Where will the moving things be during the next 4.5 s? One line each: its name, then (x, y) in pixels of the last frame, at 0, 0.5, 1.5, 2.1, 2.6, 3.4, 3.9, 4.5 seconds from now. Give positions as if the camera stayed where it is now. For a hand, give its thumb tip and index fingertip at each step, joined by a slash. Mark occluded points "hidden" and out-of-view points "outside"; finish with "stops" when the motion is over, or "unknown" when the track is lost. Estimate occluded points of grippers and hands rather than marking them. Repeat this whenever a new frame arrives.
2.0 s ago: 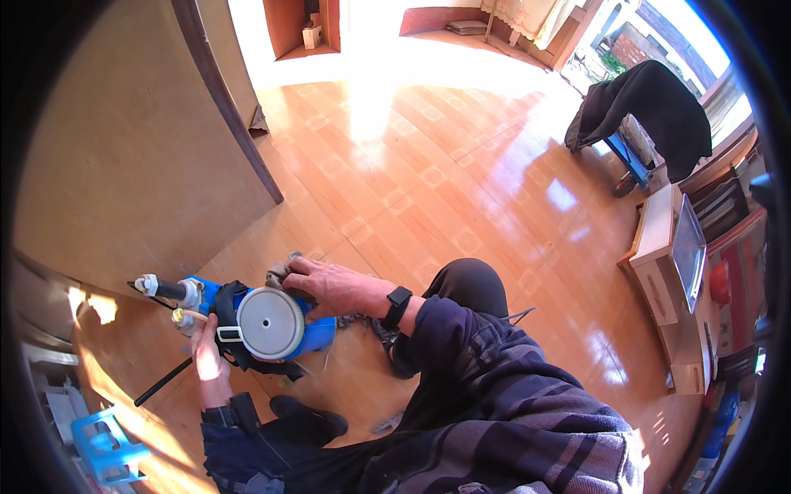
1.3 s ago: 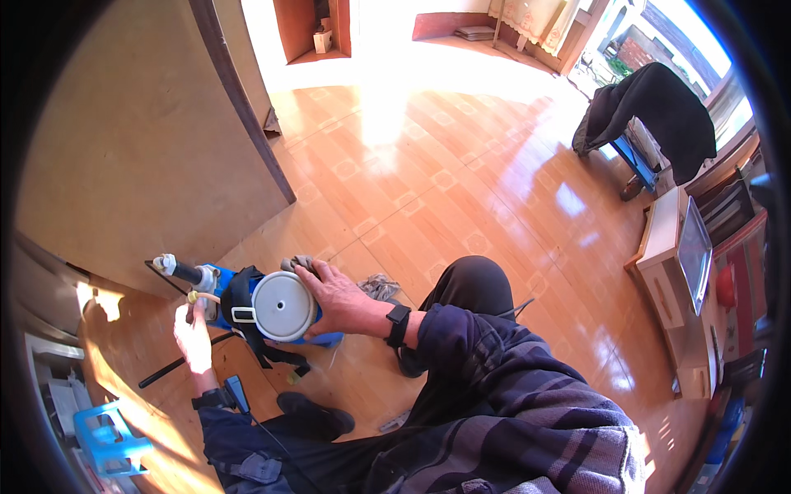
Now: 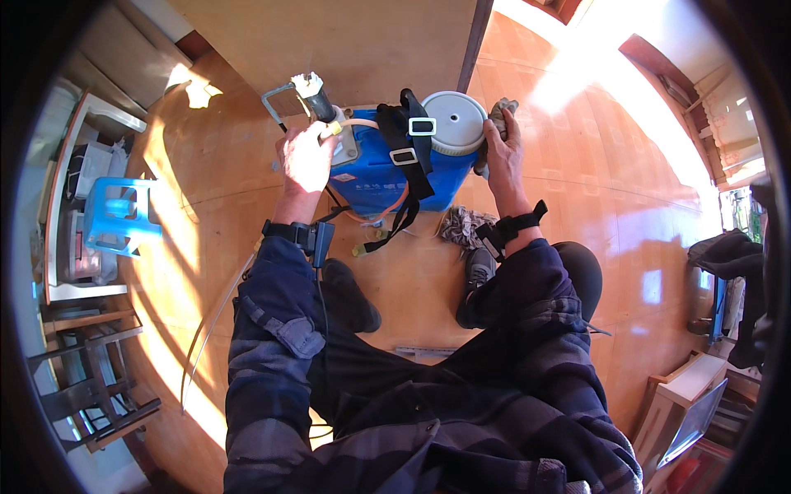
grey-brown cleaning rag: (497, 126) (422, 111) (358, 164) (348, 168) (310, 189) (299, 143) (316, 161) (324, 177)
left hand: (336, 136)/(328, 129) (335, 132)/(338, 131) (243, 114)/(241, 106) (241, 122)/(245, 115) (247, 127)/(245, 120) (257, 127)/(255, 118) (252, 133)/(251, 123) (258, 136)/(257, 124)
right hand: (488, 120)/(501, 110) (426, 141)/(416, 117) (369, 158)/(364, 145) (359, 158)/(355, 133) (336, 184)/(318, 173) (321, 139)/(306, 127) (317, 156)/(319, 143) (351, 186)/(338, 182)

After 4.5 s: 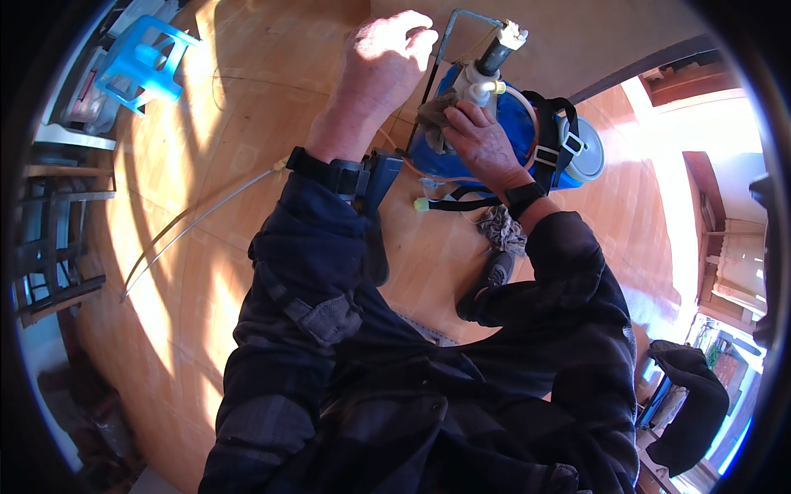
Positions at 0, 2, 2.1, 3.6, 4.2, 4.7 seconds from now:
blue backpack sprayer: (504, 136) (555, 162) (555, 161) (564, 166) (561, 169) (538, 159)
grey-brown cleaning rag: (436, 120) (528, 165) (524, 162) (510, 175) (526, 138) (508, 215)
left hand: (423, 41)/(431, 29) (515, 135)/(503, 138) (514, 136)/(503, 139) (504, 115)/(494, 120) (514, 120)/(504, 124) (506, 145)/(484, 136)
right hand: (458, 144)/(449, 132) (538, 173)/(549, 153) (533, 170)/(544, 150) (527, 181)/(528, 175) (525, 159)/(534, 144) (518, 205)/(525, 192)

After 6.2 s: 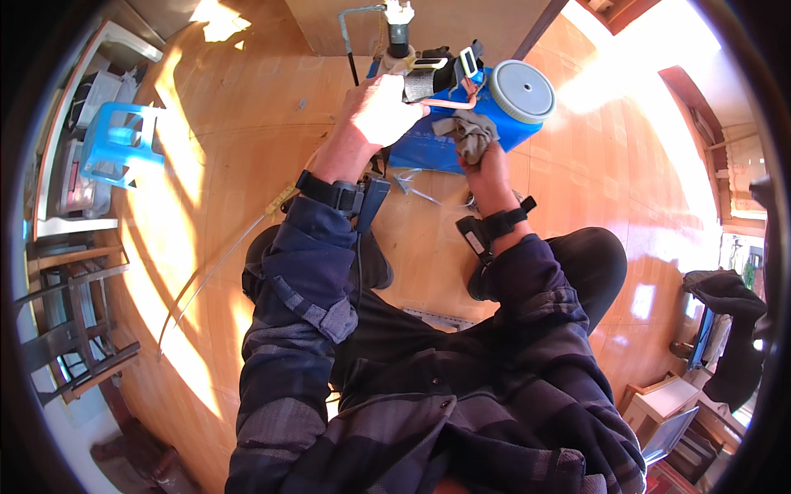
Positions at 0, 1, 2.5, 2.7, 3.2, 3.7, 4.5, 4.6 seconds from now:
grey-brown cleaning rag: (470, 133) (467, 156) (416, 185) (375, 180) (432, 188) (427, 189) (443, 190) (457, 190)
left hand: (421, 108)/(406, 100) (404, 115)/(384, 97) (397, 122)/(390, 102) (393, 125)/(390, 104) (399, 125)/(394, 104) (389, 128)/(390, 104) stops
right hand: (481, 136)/(471, 127) (482, 148)/(470, 147) (404, 179)/(402, 175) (374, 165)/(368, 163) (449, 184)/(446, 179) (424, 186)/(424, 179) (458, 189)/(457, 183) (461, 194)/(466, 191)

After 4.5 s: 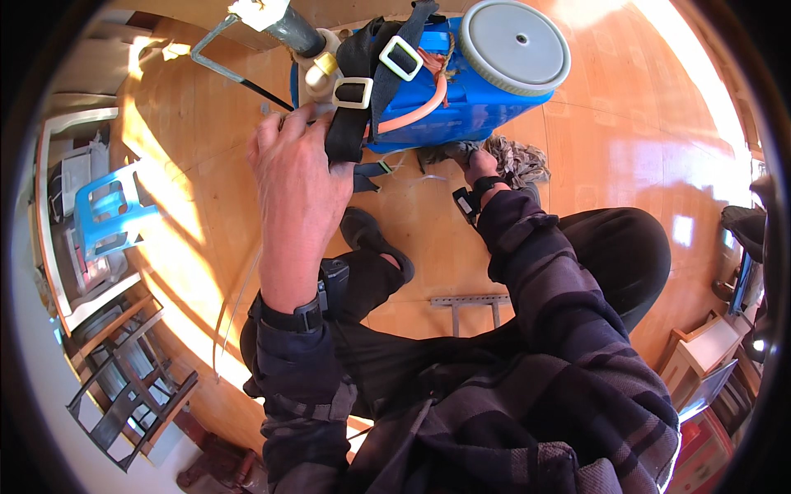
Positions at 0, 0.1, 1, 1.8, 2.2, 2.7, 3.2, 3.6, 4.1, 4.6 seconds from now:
grey-brown cleaning rag: (449, 154) (464, 152) (459, 145) (505, 109) (491, 118) (458, 131) (501, 113) (492, 117) (466, 153) (456, 151)
left hand: (338, 154)/(332, 117) (341, 148)/(331, 115) (343, 143)/(332, 116) (336, 134)/(319, 115) (333, 132)/(311, 117) (333, 128)/(306, 98) (310, 117)/(292, 113) (322, 127)/(304, 120) (323, 126)/(308, 113) (328, 125)/(310, 113)
right hand: (465, 150)/(463, 143) (470, 156)/(475, 150) (446, 144)/(449, 138) (511, 108)/(502, 103) (488, 126)/(486, 121) (470, 127)/(468, 128) (501, 114)/(500, 101) (490, 107)/(481, 108) (471, 144)/(465, 144) (457, 142)/(452, 137)

